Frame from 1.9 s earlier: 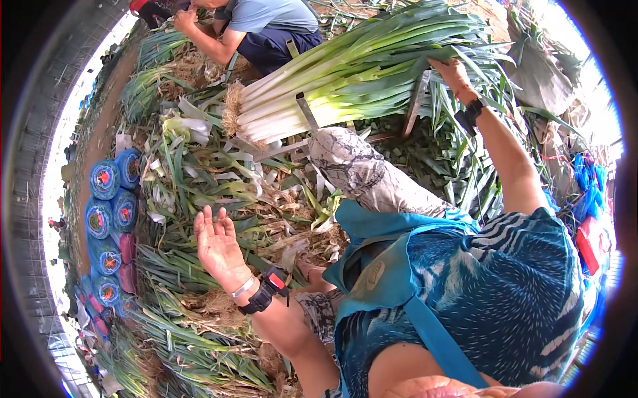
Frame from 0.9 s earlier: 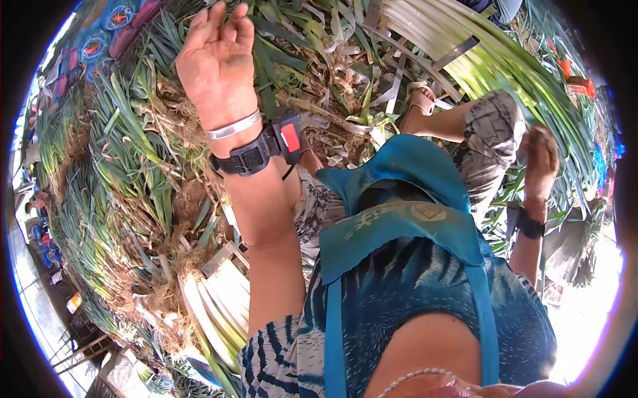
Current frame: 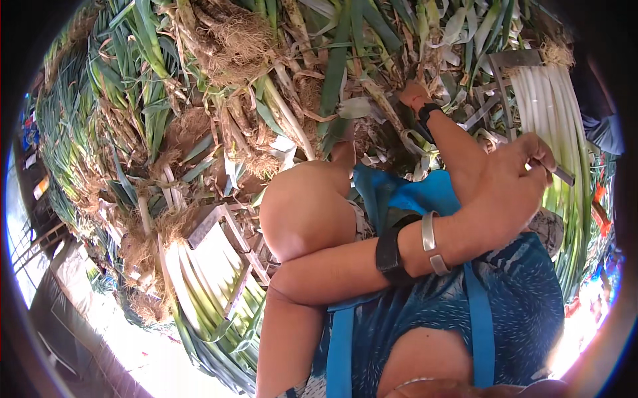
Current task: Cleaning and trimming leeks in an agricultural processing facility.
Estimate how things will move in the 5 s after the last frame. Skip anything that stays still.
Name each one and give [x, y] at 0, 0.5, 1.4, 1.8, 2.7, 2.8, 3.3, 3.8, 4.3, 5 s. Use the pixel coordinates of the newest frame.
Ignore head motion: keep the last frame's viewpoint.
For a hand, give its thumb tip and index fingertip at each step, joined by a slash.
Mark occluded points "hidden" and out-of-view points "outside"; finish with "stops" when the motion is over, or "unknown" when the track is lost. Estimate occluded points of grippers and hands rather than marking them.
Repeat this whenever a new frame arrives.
long leek with roots: [381, 101] [413, 94] [574, 235] [404, 29] [482, 125] [484, 128] [511, 96] [472, 152] [497, 153] [481, 120]
left hand: [538, 171]/[548, 169] [524, 173]/[532, 160] [575, 198]/[579, 170] [114, 70]/[119, 65] [454, 86]/[452, 74] [444, 79]/[439, 66] [481, 126]/[505, 125] [426, 64]/[418, 65] [481, 85]/[483, 96] [387, 77]/[391, 83]
right hand: [394, 93]/[406, 83] [442, 143]/[432, 135] [515, 284]/[522, 254] [445, 145]/[453, 136] [465, 242]/[476, 224] [463, 224]/[470, 206] [470, 130]/[470, 117] [466, 248]/[474, 221] [458, 261]/[472, 229] [457, 182]/[463, 162]

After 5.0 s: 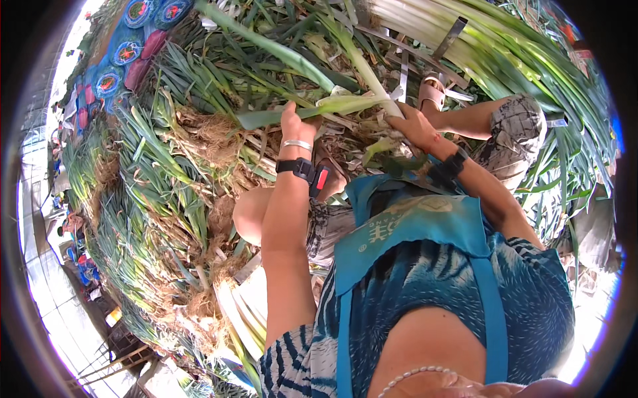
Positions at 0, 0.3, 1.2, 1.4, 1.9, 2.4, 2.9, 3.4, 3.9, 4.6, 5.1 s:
long leek with roots: [363, 68] [342, 64] [264, 109] [261, 111] [282, 111] [304, 105] [260, 107] [263, 100] [276, 96] [299, 87] [280, 99]
left hand: [293, 98]/[298, 99] [294, 79]/[295, 84] [204, 92]/[224, 87] [204, 96]/[221, 92] [220, 82]/[239, 81] [239, 61]/[247, 67] [187, 111]/[206, 105] [183, 103]/[200, 94] [200, 98]/[212, 93] [232, 49]/[245, 49] [208, 72]/[223, 65]
right hand: [389, 119]/[391, 105] [400, 142]/[398, 111] [344, 129]/[337, 121] [371, 142]/[362, 135] [435, 175]/[425, 172] [448, 190]/[440, 186] [460, 164]/[455, 154] [351, 116]/[357, 133] [418, 189]/[412, 178] [278, 89]/[282, 88] [373, 144]/[370, 128]

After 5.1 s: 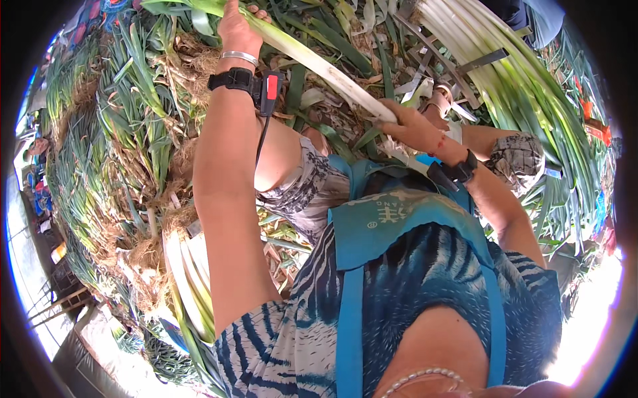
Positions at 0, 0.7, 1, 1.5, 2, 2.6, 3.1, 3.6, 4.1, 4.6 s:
long leek with roots: [294, 50] [281, 54] [279, 66] [291, 44] [290, 53] [298, 38] [318, 35] [325, 53] [343, 56] [296, 54]
left hand: [226, 1]/outside [220, 16]/[232, 20] [191, 23]/[219, 25] [220, 6]/[236, 10] [224, 13]/[238, 18] outside outside outside outside outside
right hand: [376, 126]/[375, 110] [373, 75]/[367, 73] [415, 124]/[407, 122] [388, 110]/[385, 85] [392, 98]/[387, 95] [395, 146]/[387, 136] outside/[316, 4] [372, 20]/[359, 24] [457, 85]/[452, 83] [352, 105]/[356, 84]

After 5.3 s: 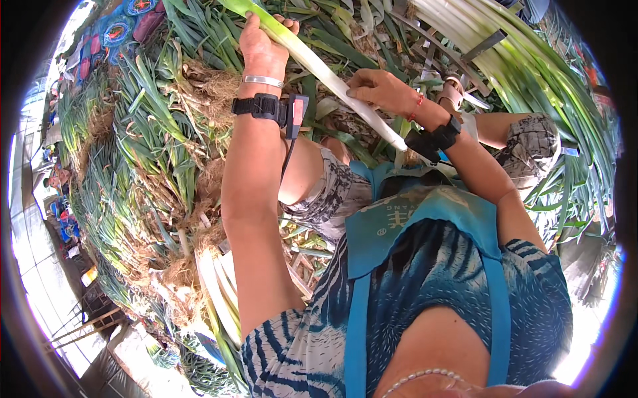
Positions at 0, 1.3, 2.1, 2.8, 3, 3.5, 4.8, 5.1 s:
long leek with roots: [309, 60] [299, 61] [299, 44] [322, 45] [318, 46] [319, 50] [316, 47] [315, 61]
left hand: [243, 16]/[266, 14] [193, 29]/[217, 17] [201, 10]/outside outside outside/[265, 0] [209, 13]/[238, 10] [180, 11]/[219, 1] [169, 13]/outside
right hand: [349, 95]/[351, 89] [404, 120]/[401, 102] [384, 98]/[378, 84] [371, 76]/[368, 60] [422, 70]/[411, 65] [511, 108]/[500, 104] [436, 107]/[423, 116] [429, 129]/[414, 127]

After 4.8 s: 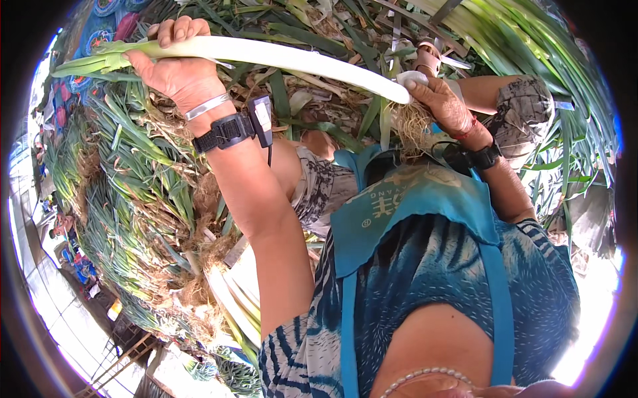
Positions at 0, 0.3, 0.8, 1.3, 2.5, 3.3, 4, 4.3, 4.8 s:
long leek with roots: [259, 53] [259, 70] [262, 61] [254, 53] [258, 42] [251, 20] outside hidden hidden
left hand: [119, 59]/[152, 37] [107, 68]/[143, 35] [155, 31]/[186, 26] [117, 49]/[164, 12] [123, 36]/outside [125, 48]/[163, 7] outside outside outside
right hand: [408, 82]/[396, 93] [403, 108]/[388, 108] [400, 104]/[392, 94] [394, 107]/[385, 99] [374, 72]/[367, 63] [448, 82]/[446, 70] outside unknown

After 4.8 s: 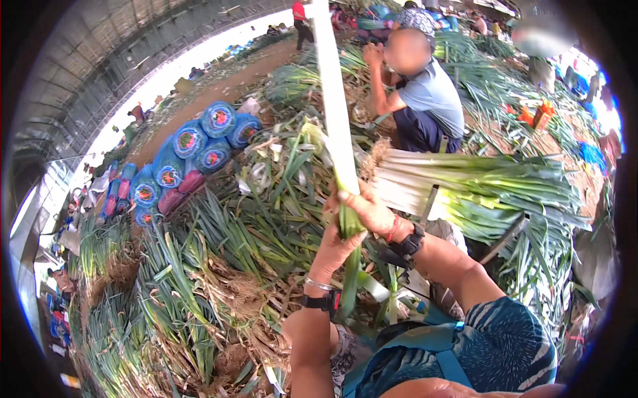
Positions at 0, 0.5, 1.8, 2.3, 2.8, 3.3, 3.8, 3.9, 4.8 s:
long leek with roots: [346, 174] [460, 134] hidden [455, 161] [446, 165] stops
left hand: [365, 233]/[349, 206] [379, 258]/[383, 247] [364, 264]/[360, 250] [372, 266]/[370, 255] [382, 261]/[378, 252] [370, 239]/[370, 233] [390, 164]/[388, 163] [393, 169]/[389, 169] [388, 175]/[387, 169]
right hand: [342, 193]/[330, 187] [471, 111]/[452, 101] [546, 131]/[541, 106] [478, 176]/[470, 159] [463, 193]/[460, 181] [462, 194]/[457, 181] [460, 196]/[455, 183] stops

